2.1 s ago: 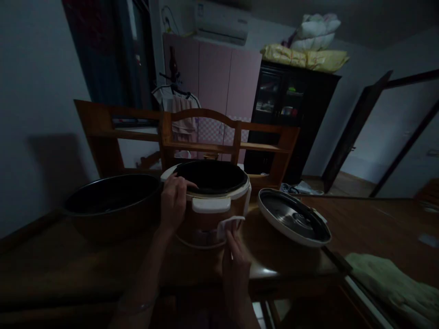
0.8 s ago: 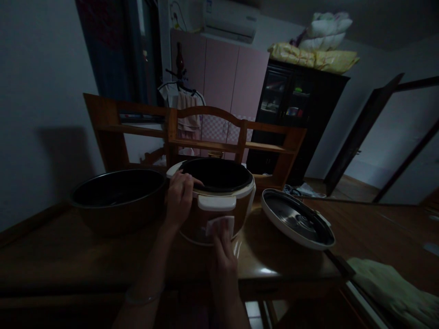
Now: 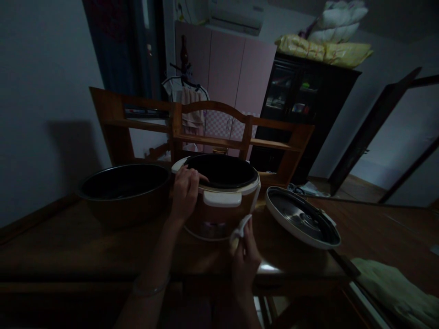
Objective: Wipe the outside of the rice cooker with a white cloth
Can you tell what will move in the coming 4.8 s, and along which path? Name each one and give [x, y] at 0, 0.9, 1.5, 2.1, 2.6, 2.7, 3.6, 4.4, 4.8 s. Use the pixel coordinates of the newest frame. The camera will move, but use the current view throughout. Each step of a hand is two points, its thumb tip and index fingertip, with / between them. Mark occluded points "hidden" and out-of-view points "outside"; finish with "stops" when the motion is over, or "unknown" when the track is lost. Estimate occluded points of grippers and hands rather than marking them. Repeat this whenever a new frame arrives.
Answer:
white cloth: [240, 229] [220, 197] [232, 201] [232, 206] [222, 222] [219, 221] [249, 216] [251, 213] [221, 225]
right hand: [242, 237]/[247, 220] [231, 210]/[217, 196] [247, 219]/[233, 202] [242, 227]/[231, 211] [230, 241]/[215, 232] [229, 241]/[211, 233] [230, 237]/[248, 215] [232, 230]/[252, 212] [204, 258]/[214, 228]

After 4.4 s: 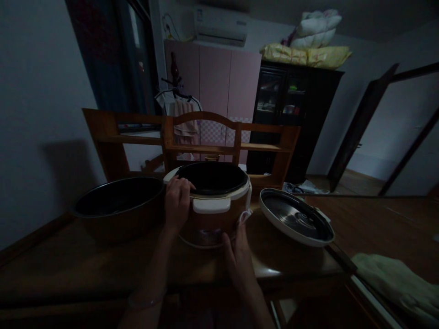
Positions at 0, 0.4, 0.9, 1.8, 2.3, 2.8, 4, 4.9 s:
white cloth: [244, 218] [214, 232] [243, 223] [244, 233] [245, 236] [248, 236] [246, 232] [244, 201]
left hand: [187, 183]/[194, 191] [187, 183]/[193, 191] [187, 183]/[193, 191] [193, 182]/[194, 192] [188, 179]/[189, 189] [183, 171]/[183, 185] [235, 182]/[227, 191] [195, 185]/[206, 187]
right hand: [226, 236]/[244, 216] [198, 268]/[207, 235] [224, 242]/[244, 221] [250, 237]/[251, 227] [254, 236]/[251, 227] [257, 236]/[255, 227] [252, 236]/[255, 224] [243, 211]/[249, 195]

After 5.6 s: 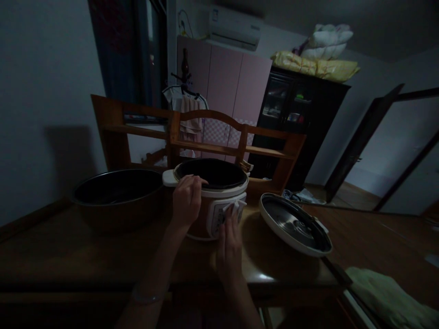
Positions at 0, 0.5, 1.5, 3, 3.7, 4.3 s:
white cloth: [235, 209] [238, 208] [246, 214] [230, 235] stops
left hand: [199, 180]/[210, 183] [202, 181]/[209, 186] [204, 182]/[209, 187] [219, 210]/[209, 186] stops
right hand: [225, 227]/[231, 207] [232, 222]/[240, 204] [252, 225]/[249, 215] [235, 234]/[233, 231] stops

